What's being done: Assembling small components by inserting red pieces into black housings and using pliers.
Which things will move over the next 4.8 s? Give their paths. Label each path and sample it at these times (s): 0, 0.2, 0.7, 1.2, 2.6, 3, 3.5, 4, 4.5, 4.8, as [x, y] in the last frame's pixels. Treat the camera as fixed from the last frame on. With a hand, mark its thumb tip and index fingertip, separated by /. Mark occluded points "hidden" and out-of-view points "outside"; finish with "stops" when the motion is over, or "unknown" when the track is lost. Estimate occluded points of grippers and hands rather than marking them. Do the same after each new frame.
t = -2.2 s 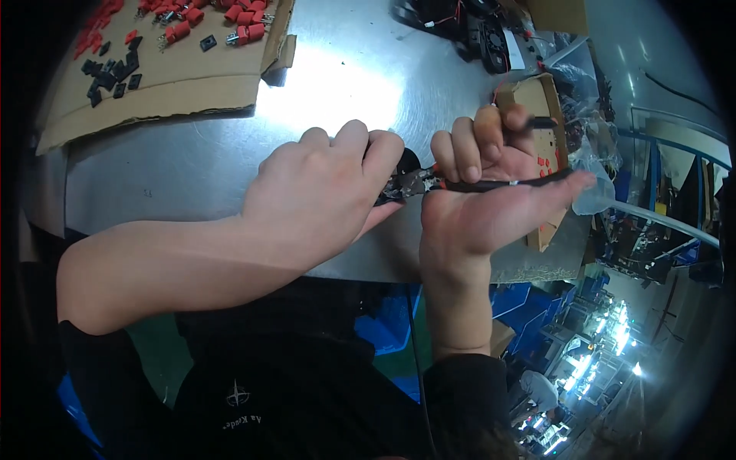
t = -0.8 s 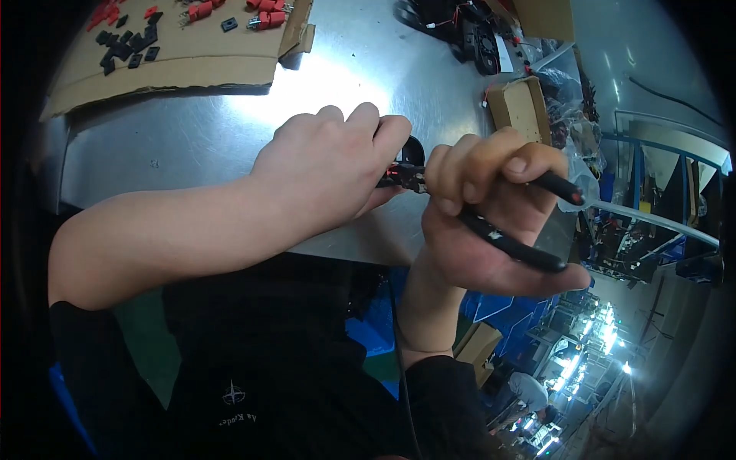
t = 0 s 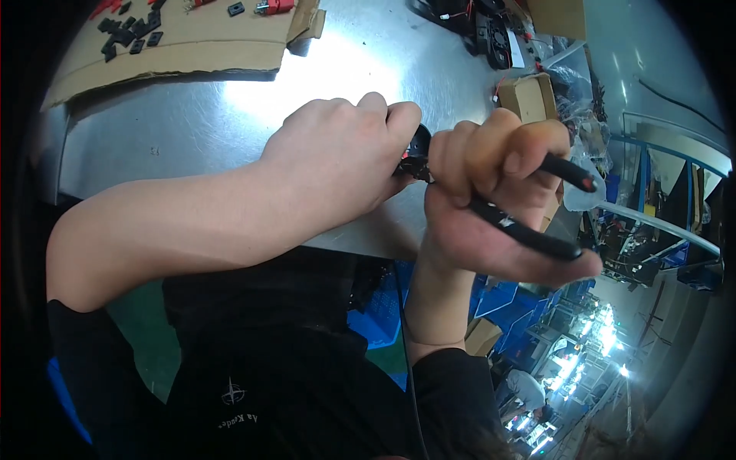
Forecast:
black-handled cutting pliers: [492, 198] [493, 176] [486, 144] [496, 92] [502, 173] [480, 121] [462, 80] [442, 88] [471, 99] [471, 99]
black oval fan housing: [408, 149] [403, 150] [405, 150] [380, 143] [366, 137] outside outside hidden hidden hidden
left hand: [393, 171]/[386, 127] [394, 167]/[382, 125] [395, 170]/[382, 126] [389, 170]/[375, 114] [381, 160]/[370, 111] outside outside unknown
right hand: [599, 296]/[515, 168] [623, 245]/[510, 122] [620, 173]/[494, 70] [501, 103]/[484, 55] [591, 276]/[494, 106] [559, 135]/[521, 83] [435, 79]/[482, 40] [418, 85]/[454, 48] [277, 6]/outside [359, 96]/[360, 84]

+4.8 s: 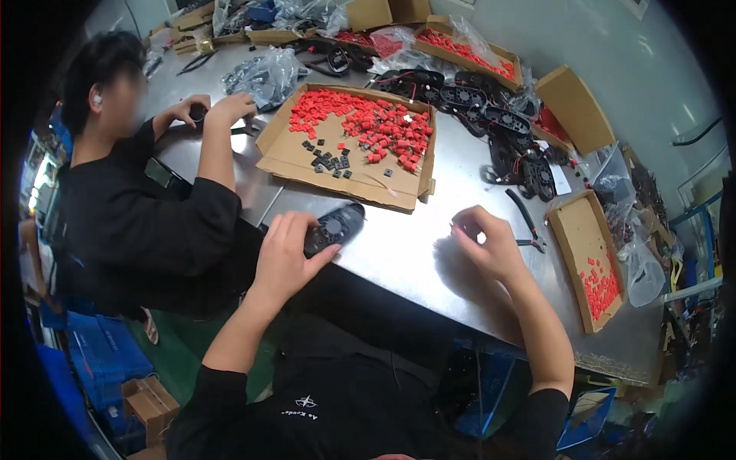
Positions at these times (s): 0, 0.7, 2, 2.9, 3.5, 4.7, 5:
black oval fan housing: [332, 229] [402, 210] [441, 249] [430, 252] [449, 255] [446, 254] [439, 253]
red switch with metal pins: [459, 228] [456, 231] [455, 254] [435, 257] [446, 261] stops
left hand: [338, 256]/[313, 226] [406, 219]/[412, 196] [450, 264]/[467, 223] [430, 271]/[443, 234] [442, 276]/[451, 233] [443, 275]/[440, 245] [440, 271]/[446, 238]
right hand: [454, 227]/[454, 221] [456, 240]/[455, 227] [458, 266]/[465, 251] [460, 264]/[461, 236] [488, 213]/[484, 189] [481, 231]/[491, 232] [520, 273]/[524, 267]

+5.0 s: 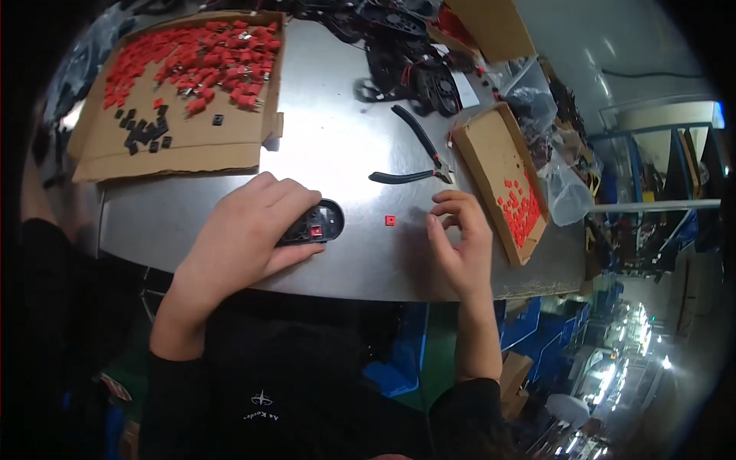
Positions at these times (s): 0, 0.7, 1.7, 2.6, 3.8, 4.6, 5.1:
black-handled cutting pliers: [420, 155] [420, 155] [420, 155] [478, 229] [461, 246] [449, 234] [451, 233]
black oval fan housing: [308, 223] [323, 228] [324, 229] [378, 228] [385, 225] [383, 232] [368, 221]
small red square clip: [390, 220] [388, 213] [328, 232] [377, 235] hidden hidden hidden
left hand: [315, 246]/[313, 201] [318, 253]/[322, 205] [322, 252]/[321, 208] [369, 249]/[371, 212] [371, 247]/[373, 210] [376, 245]/[371, 199] [362, 245]/[360, 197]
right hand: [426, 221]/[431, 212] [397, 226]/[394, 215] [357, 261]/[343, 229] [577, 272]/[531, 146] [511, 329]/[489, 174] [538, 319]/[435, 202] [548, 299]/[429, 213]

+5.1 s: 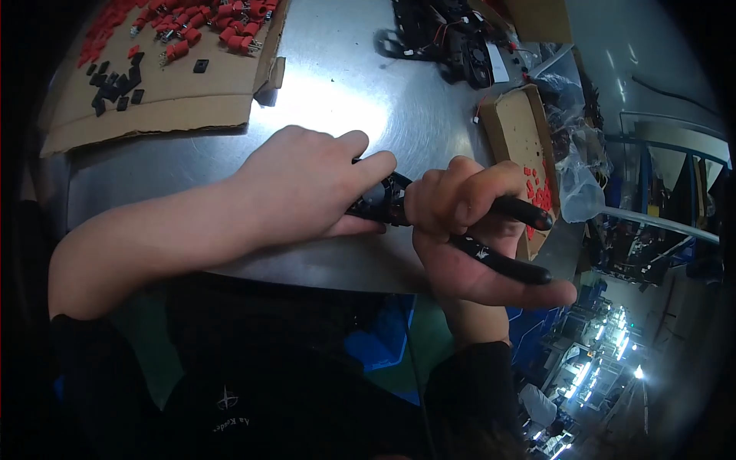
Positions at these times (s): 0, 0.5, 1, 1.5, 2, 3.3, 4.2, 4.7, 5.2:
black-handled cutting pliers: [477, 228] [491, 229] [480, 206] [495, 225] [476, 239] [513, 210] [481, 244] [485, 222] [496, 235]
black oval fan housing: [377, 199] [377, 195] [369, 213] [383, 196] [381, 199] [391, 217] [389, 209] [393, 216] [383, 211]
small red square clip: hidden [388, 212] [393, 209] [398, 207] [399, 212] [400, 229] [402, 224] [403, 232] [396, 212]
left hand: [367, 226]/[370, 168] [366, 223]/[377, 163] [356, 240]/[375, 184] [369, 224]/[369, 169] [366, 215]/[372, 166] [371, 235]/[385, 182] [361, 226]/[379, 175] [364, 226]/[387, 177] [356, 220]/[373, 180]
right hand: [576, 326]/[467, 210] [598, 260]/[469, 232] [602, 176]/[465, 239] [597, 318]/[516, 208] [573, 314]/[479, 217] [627, 234]/[554, 193] [564, 339]/[487, 247] [577, 224]/[491, 261] [546, 245]/[466, 275]

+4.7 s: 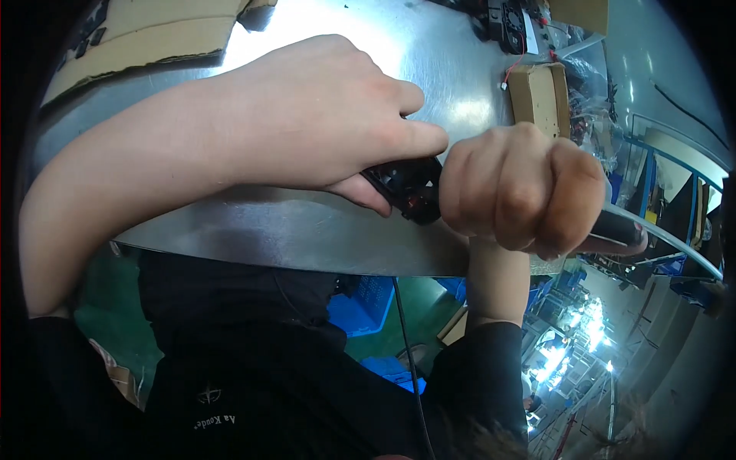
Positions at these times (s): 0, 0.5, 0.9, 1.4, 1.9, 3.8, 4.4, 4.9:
black-handled cutting pliers: [541, 213] [557, 235] [540, 196] [533, 200] [537, 216] [547, 216] [582, 186] [539, 221]
black oval fan housing: [403, 182] [390, 174] [390, 142] [401, 147] [388, 140] [373, 138] [385, 136] [390, 145]
small red square clip: [413, 202] [409, 177] [404, 155] [411, 157] [407, 155] hidden [405, 155] [410, 160]
left hand: [365, 190]/[400, 132] [355, 183]/[382, 133] [349, 176]/[384, 101] [351, 166]/[390, 99] [369, 175]/[374, 103] [363, 157]/[380, 95] [370, 179]/[382, 104] [371, 177]/[379, 108]
right hand: [641, 238]/[539, 264] [605, 255]/[506, 277] [638, 310]/[608, 161] [615, 345]/[585, 172] [612, 349]/[584, 202] [569, 241]/[466, 205] [668, 258]/[608, 88] [599, 345]/[574, 152]

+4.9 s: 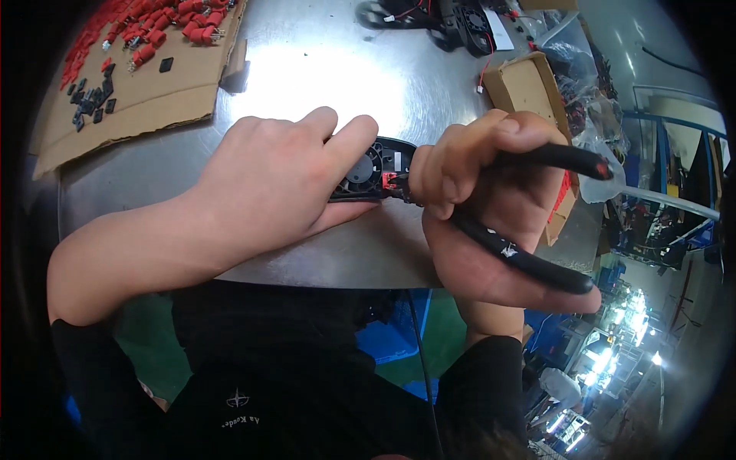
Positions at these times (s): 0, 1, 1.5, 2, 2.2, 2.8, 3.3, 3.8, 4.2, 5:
black-handled cutting pliers: [495, 213] [511, 177] [488, 184] [479, 142] [533, 193] [526, 146] [475, 83] [433, 84] stops
black oval fan housing: [368, 170] [372, 167] [369, 171] [372, 162] [369, 181] [351, 158] outside hidden hidden hidden
black oval fan housing: hidden hidden hidden hidden hidden hidden hidden outside [133, 217] [258, 218]
small red square clip: [389, 181] [388, 175] [389, 173] [389, 162] [385, 184] [372, 164] hidden hidden hidden hidden
left hand: [358, 201]/[351, 139] [364, 198]/[342, 146] [359, 204]/[358, 132] [358, 207]/[363, 117] [344, 212]/[382, 124] [325, 179]/[335, 97] outside unknown
right hand: [601, 339]/[504, 133] [626, 242]/[540, 94] [597, 298]/[465, 130] [619, 214]/[473, 65] [635, 277]/[598, 94] [615, 199]/[554, 81] [499, 92]/[459, 41] [279, 77]/[294, 22] [204, 33]/[209, 23] [342, 150]/[351, 129]

